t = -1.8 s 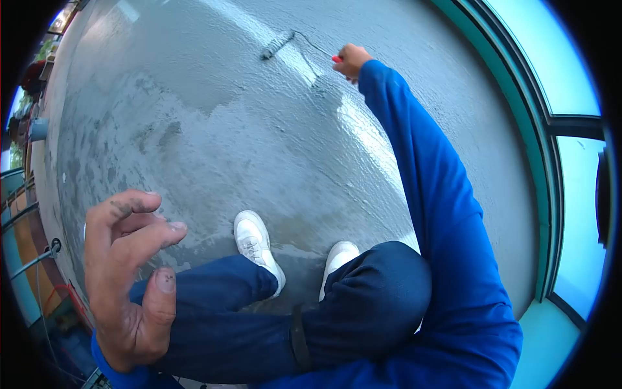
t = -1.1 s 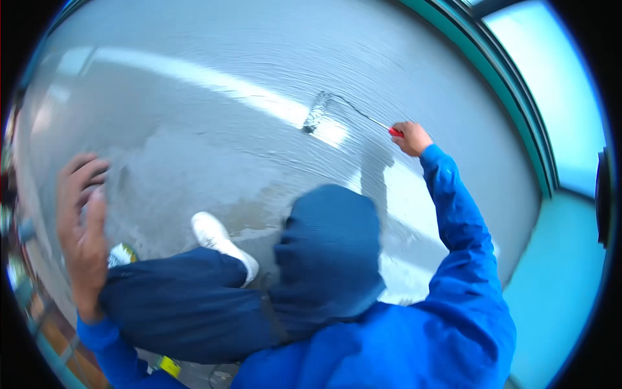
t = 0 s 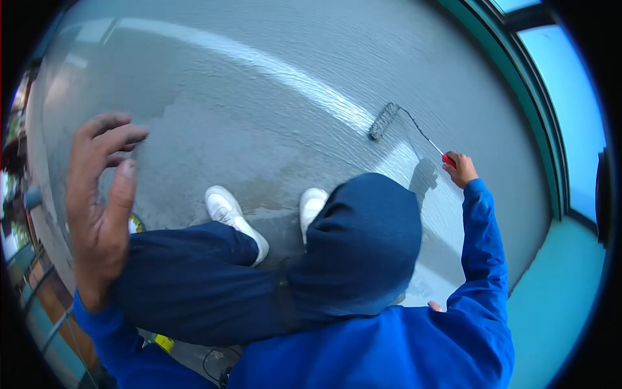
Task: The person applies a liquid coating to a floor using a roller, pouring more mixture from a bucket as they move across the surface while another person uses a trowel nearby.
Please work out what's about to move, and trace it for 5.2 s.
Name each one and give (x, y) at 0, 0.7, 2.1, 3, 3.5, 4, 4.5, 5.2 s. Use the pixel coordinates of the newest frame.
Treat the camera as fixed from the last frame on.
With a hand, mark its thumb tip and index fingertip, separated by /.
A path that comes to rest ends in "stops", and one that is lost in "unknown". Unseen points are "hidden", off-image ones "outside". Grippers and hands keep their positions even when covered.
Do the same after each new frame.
paint roller with red handle: (406, 117) (192, 40) (457, 212) (182, 53) (209, 67) (399, 166) (462, 240) (356, 141)
left hand: (124, 167)/(135, 135) (93, 223)/(98, 192) (125, 152)/(137, 117) (77, 233)/(79, 202) (75, 237)/(78, 199) (96, 179)/(103, 143) (110, 147)/(119, 111) (111, 149)/(124, 121)
right hand: (444, 167)/(446, 158) (230, 52)/(239, 49) (474, 253)/(476, 245) (216, 68)/(224, 67) (251, 92)/(257, 90) (433, 215)/(434, 208) (475, 275)/(477, 269) (399, 190)/(401, 178)

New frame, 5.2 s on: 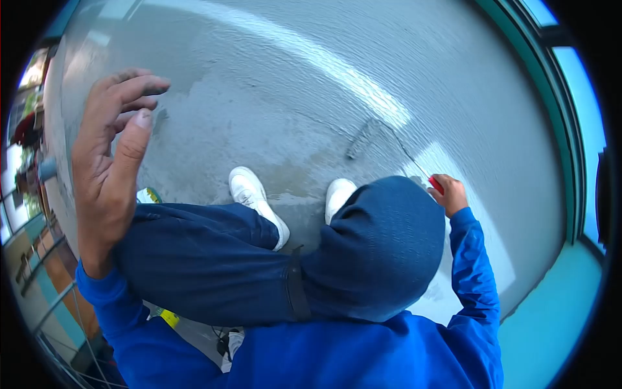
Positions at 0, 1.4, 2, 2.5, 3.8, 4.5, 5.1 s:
paint roller with red handle: (392, 136) (386, 128) (450, 208) outside hidden (472, 321) hidden
green and yellow coating bucket: (147, 198) (147, 198) (147, 198) (147, 198) (156, 210) (120, 197) (105, 105)
left hand: (139, 114)/(158, 82) (112, 110)/(126, 80) (125, 28)/(136, 12) (146, 60)/(152, 53) (83, 207)/(83, 214) (52, 184)/(54, 193) (33, 114)/(35, 119)
right hand: (430, 191)/(433, 179) (418, 183)/(422, 175) (465, 248)/(467, 245) (433, 43)/(435, 44) unknown

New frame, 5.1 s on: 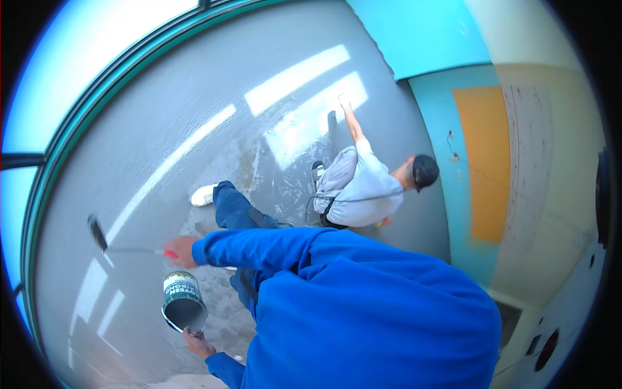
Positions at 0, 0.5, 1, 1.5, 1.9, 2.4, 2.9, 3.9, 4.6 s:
paint roller with red handle: (121, 250) (175, 334) (265, 339) (310, 358) (336, 347) (398, 313) (371, 345) (389, 325) (337, 384)
green and yellow coating bucket: (183, 301) (187, 279) (235, 283) (266, 294) (278, 306) (313, 309) (321, 307) (270, 345) (263, 366)
left hand: (183, 329)/(188, 328) (209, 340)/(208, 334) (280, 341)/(274, 335) (321, 356)/(312, 348) (329, 357)/(326, 351) (357, 341)/(355, 337) (358, 341)/(360, 337) (303, 381)/(302, 377) outside/(302, 386)
right hand: (172, 263)/(170, 253) (219, 351)/(213, 337) (288, 352)/(281, 339) (315, 361)/(312, 350) (332, 360)/(330, 352) (387, 333)/(386, 328) (366, 347)/(365, 348) (377, 342)/(377, 338) (336, 381)/(335, 379)

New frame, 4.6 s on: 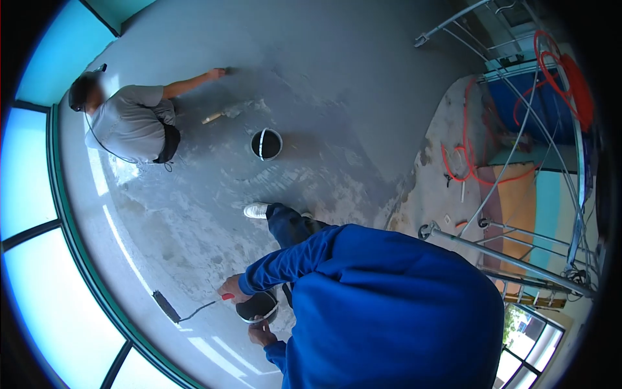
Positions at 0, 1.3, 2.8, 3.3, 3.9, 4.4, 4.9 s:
paint roller with red handle: (191, 313) (201, 346) (114, 305) (116, 273) (125, 270) (155, 295) (159, 297)
green and yellow coating bucket: (257, 305) (219, 322) (129, 283) (128, 257) (135, 260) (164, 287) (170, 290)
left hand: (252, 323)/(253, 317) (257, 329)/(254, 323) (157, 291)/(157, 287) (150, 266)/(151, 264) (152, 264)/(154, 262) (179, 293)/(184, 290) (184, 295)/(189, 293)
right hand: (235, 299)/(229, 296) (224, 341)/(222, 334) (117, 300)/(115, 296) (117, 265)/(117, 261) (126, 262)/(125, 259) (156, 288)/(155, 285) (161, 289)/(159, 286)

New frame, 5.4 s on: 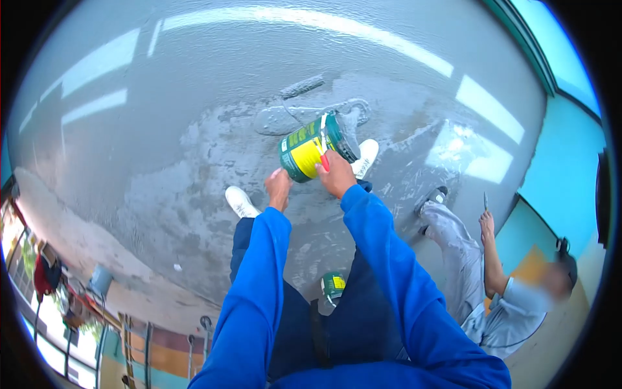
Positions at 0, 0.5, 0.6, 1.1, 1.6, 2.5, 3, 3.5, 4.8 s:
paint roller with red handle: (302, 115) (187, 164) (168, 179) (161, 185) (147, 186) (128, 220) (192, 188) (140, 205) (230, 308)
green and yellow coating bucket: (317, 146) (164, 219) (145, 232) (129, 244) (122, 250) (176, 276) (342, 312) (208, 331) (166, 341)
left hand: (286, 171)/(286, 169) (194, 210)/(196, 205) (179, 220)/(181, 215) (170, 226)/(173, 221) (166, 226)/(168, 222) (185, 218)/(188, 215) (210, 228)/(223, 224) (159, 238)/(174, 231) (142, 265)/(142, 267)
right hand: (317, 164)/(324, 159) (209, 206)/(216, 200) (192, 214)/(197, 208) (183, 221)/(188, 217) (171, 222)/(177, 216) (166, 267)/(171, 258) (217, 249)/(223, 236) (165, 260)/(172, 253) (221, 330)/(225, 329)

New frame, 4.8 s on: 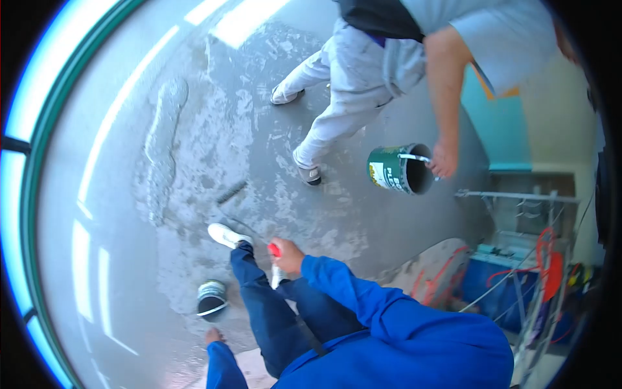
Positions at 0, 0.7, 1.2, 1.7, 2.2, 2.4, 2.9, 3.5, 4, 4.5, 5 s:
paint roller with red handle: (238, 220) (312, 116) (307, 26) (335, 21) (362, 43) (363, 41) (356, 27) (348, 5) outside outside (218, 8)
left hand: (212, 326)/(216, 329) (199, 337)/(196, 333) outside unknown
right hand: (274, 255)/(274, 249) (336, 179)/(338, 177) (315, 53)/(316, 53) (335, 39)/(337, 41) (353, 49)/(354, 50) (354, 47)/(354, 49) (346, 30)/(346, 32) (351, 14)/(351, 15) (319, 3)/(319, 3) outside (234, 1)/(235, 3)

